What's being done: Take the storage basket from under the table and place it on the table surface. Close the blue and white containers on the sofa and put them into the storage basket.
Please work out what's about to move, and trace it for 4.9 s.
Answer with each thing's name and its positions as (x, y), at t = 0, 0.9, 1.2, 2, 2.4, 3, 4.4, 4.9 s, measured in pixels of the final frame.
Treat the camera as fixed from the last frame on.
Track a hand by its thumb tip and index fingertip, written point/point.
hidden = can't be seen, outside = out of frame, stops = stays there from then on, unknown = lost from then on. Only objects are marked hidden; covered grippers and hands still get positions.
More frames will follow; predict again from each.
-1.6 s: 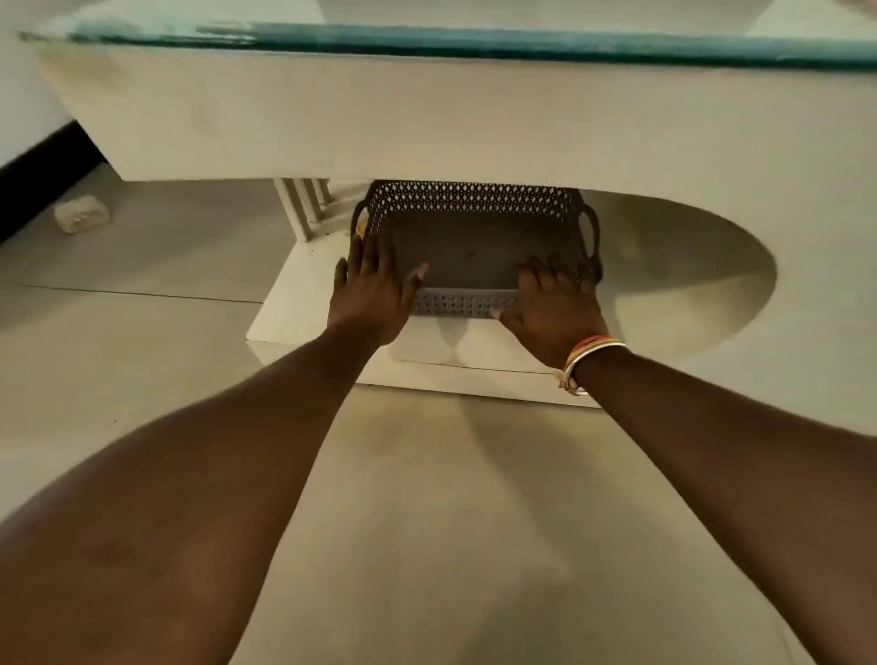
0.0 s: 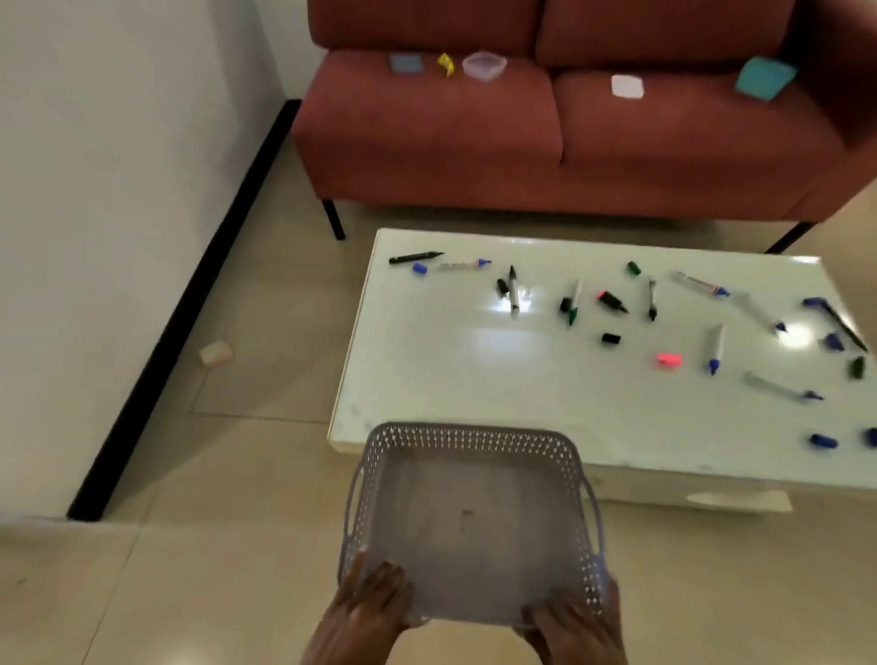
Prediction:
gray perforated storage basket: (471, 521) (525, 375) (526, 374) (519, 377) (528, 362) (528, 362) hidden hidden
left hand: (415, 627)/(406, 612) (480, 441)/(474, 436) (484, 432)/(480, 436) (468, 442)/(472, 446) (497, 423)/(472, 391) (388, 277)/(355, 252) outside outside
right hand: (527, 662)/(539, 664) (571, 469)/(574, 458) (567, 439)/(562, 443) (573, 446)/(557, 450) (571, 435)/(582, 409) (441, 287)/(469, 281) outside outside

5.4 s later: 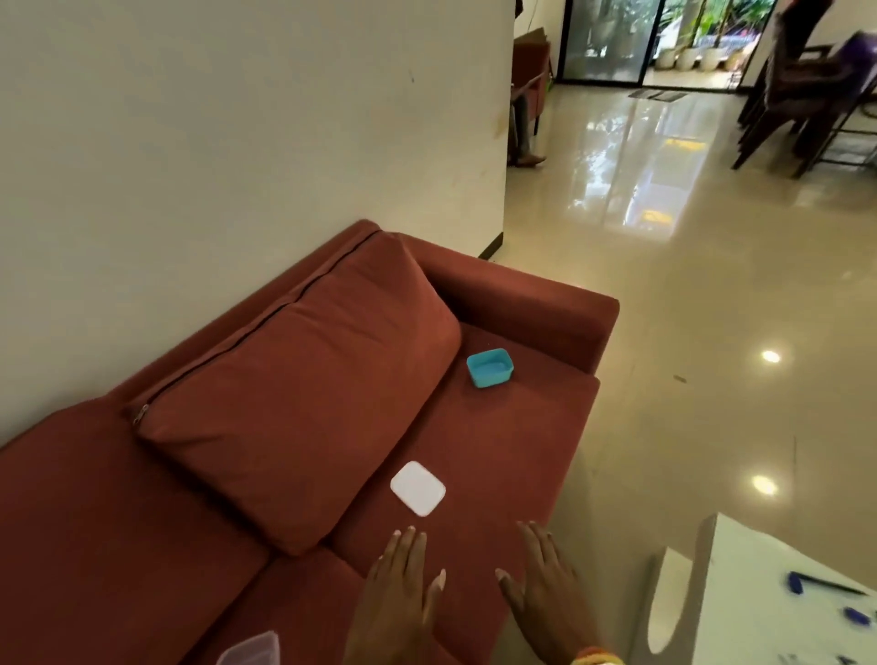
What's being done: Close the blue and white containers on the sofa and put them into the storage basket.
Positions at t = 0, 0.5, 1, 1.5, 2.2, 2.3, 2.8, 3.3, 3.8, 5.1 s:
teal blue rectangular container: (489, 367) (489, 367) (489, 367) (488, 363) (443, 425) (441, 428) (443, 428) (448, 422) (441, 424) (440, 382)
white rectangular lid: (418, 488) (418, 488) (418, 488) (418, 488) (414, 480) (416, 481) (436, 474) (444, 419) (441, 433) (439, 377)
left hand: (438, 570)/(421, 553) (485, 420)/(467, 412) (480, 359)/(461, 351) (485, 370)/(466, 364) (427, 475)/(392, 486) (422, 476)/(390, 488) (445, 462)/(413, 482) (444, 429)/(438, 422) (447, 441)/(430, 420) (461, 386)/(408, 377)
right hand: (499, 569)/(521, 517) (514, 407)/(514, 370) (503, 375)/(494, 348) (494, 380)/(486, 373) (464, 429)/(463, 434) (459, 432)/(458, 438) (456, 430)/(455, 439) (466, 405)/(460, 409) (451, 411)/(448, 412) (417, 355)/(418, 363)

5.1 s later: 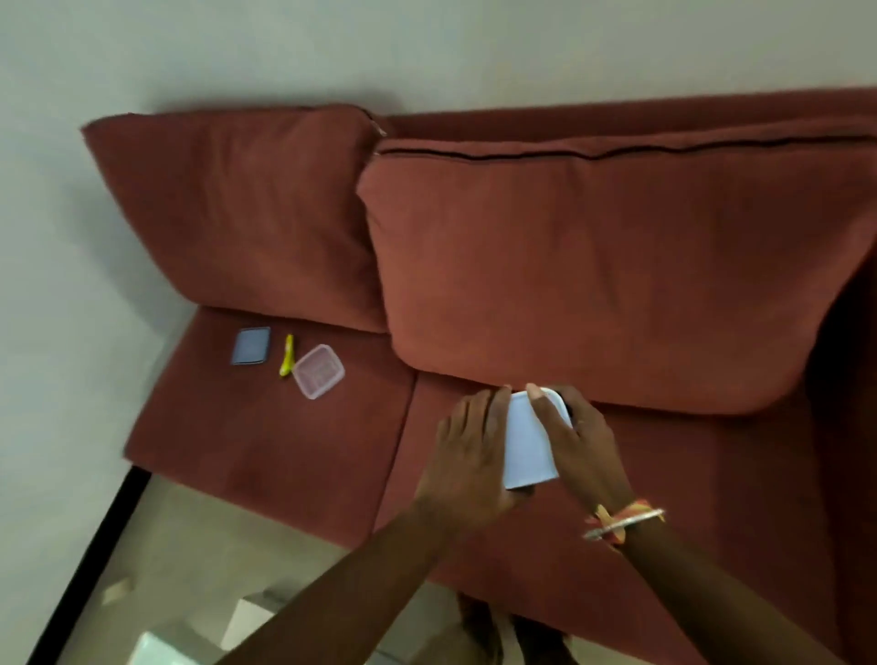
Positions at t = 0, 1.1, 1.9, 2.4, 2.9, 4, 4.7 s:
teal blue rectangular container: (528, 441) outside outside outside outside hidden outside
white rectangular lid: (528, 439) outside outside outside outside hidden outside
left hand: (535, 480)/(505, 392) outside outside outside outside outside outside
right hand: (536, 391)/(531, 398) outside outside outside outside unknown

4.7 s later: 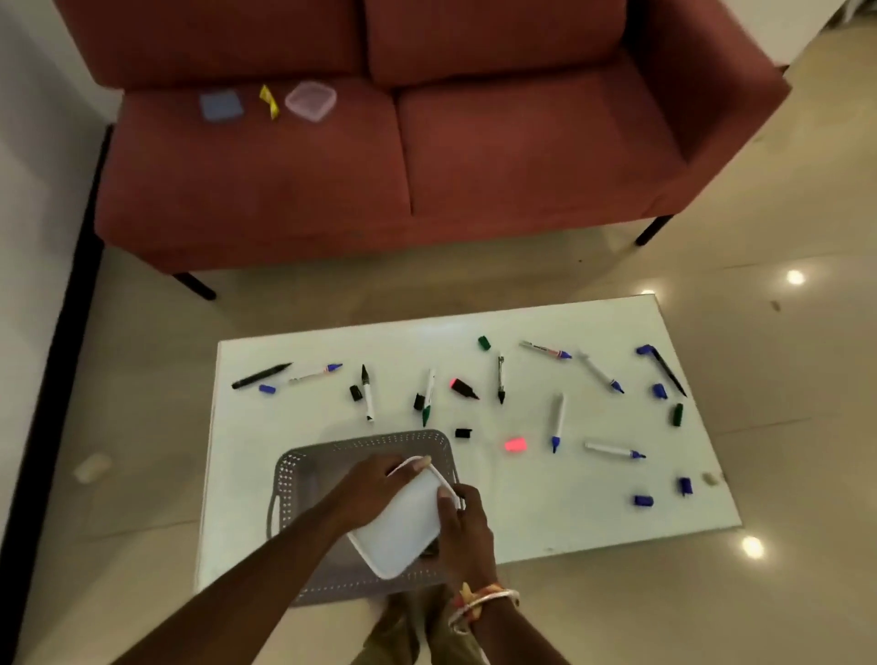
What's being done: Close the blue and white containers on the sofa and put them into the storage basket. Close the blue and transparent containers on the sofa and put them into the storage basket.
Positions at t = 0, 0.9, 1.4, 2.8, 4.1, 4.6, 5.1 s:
teal blue rectangular container: (407, 524) (403, 459) (404, 459) (244, 541) hidden hidden hidden
white rectangular lid: (404, 518) (402, 457) (404, 457) (243, 536) hidden hidden hidden
left hand: (426, 457)/(428, 472) (402, 466)/(374, 444) (404, 467)/(377, 444) outside outside outside outside
right hand: (445, 490)/(443, 490) (436, 472)/(431, 480) (436, 469)/(434, 477) (20, 493)/(48, 430) outside (70, 13)/outside (188, 11)/(210, 1)

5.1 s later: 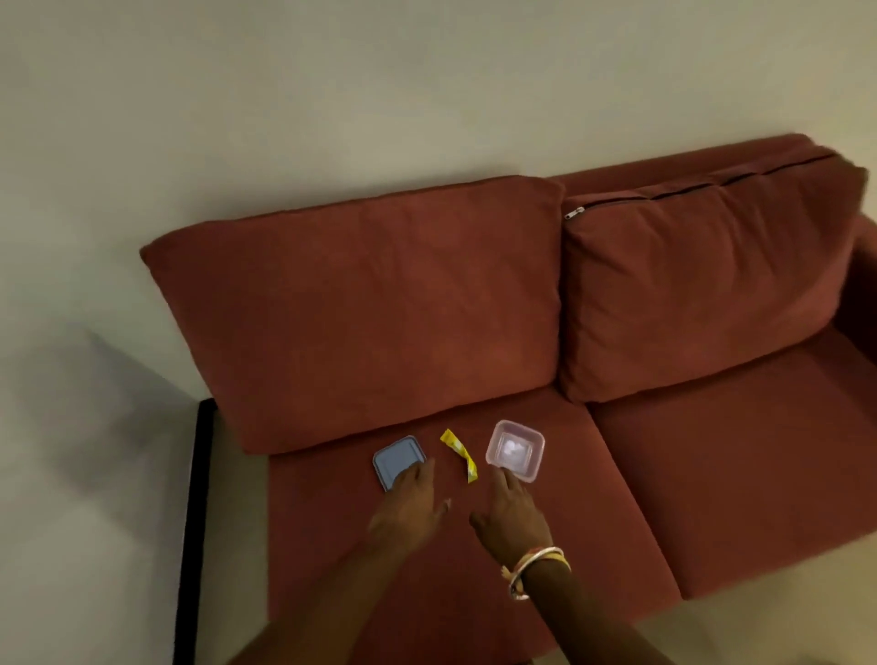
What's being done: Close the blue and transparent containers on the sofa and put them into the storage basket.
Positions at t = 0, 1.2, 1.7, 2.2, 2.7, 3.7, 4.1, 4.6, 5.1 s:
blue square lid: (399, 462) (399, 462) (399, 462) (399, 462) (399, 462) (399, 464) (436, 430) (510, 444) (513, 450)
yellow sachet: (462, 454) (472, 434) (513, 439) (514, 444) (510, 443) (506, 444) (506, 444) hidden hidden
left hand: (451, 495)/(432, 455) (479, 420)/(473, 430) (516, 432)/(501, 416) (500, 432)/(504, 431) (497, 435)/(496, 437) (392, 475)/(369, 477) (428, 437)/(440, 443) (491, 446)/(477, 440) (503, 452)/(493, 454)
right hand: (478, 517)/(486, 474) (473, 438)/(472, 435) (513, 441)/(515, 450) (522, 461)/(522, 454) (524, 456)/(519, 459) (410, 469)/(418, 458) (432, 428)/(437, 452) (516, 434)/(517, 429) (523, 438)/(527, 425)

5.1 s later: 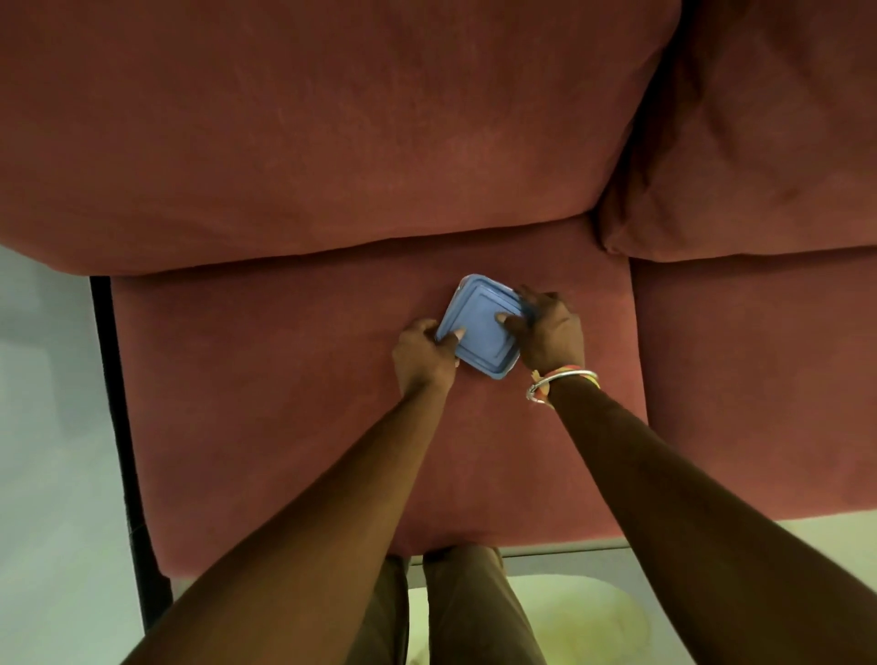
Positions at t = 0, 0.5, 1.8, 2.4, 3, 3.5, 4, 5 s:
transparent square container: (484, 330) (457, 325) (149, 499) outside outside outside outside outside
blue square lid: (484, 325) (457, 321) (134, 506) outside outside outside outside outside
left hand: (464, 329)/(449, 327) (417, 305)/(421, 312) outside/(63, 506) outside outside outside outside outside
right hand: (503, 312)/(517, 288) (473, 317)/(496, 315) (29, 424)/(130, 432) outside outside outside outside outside

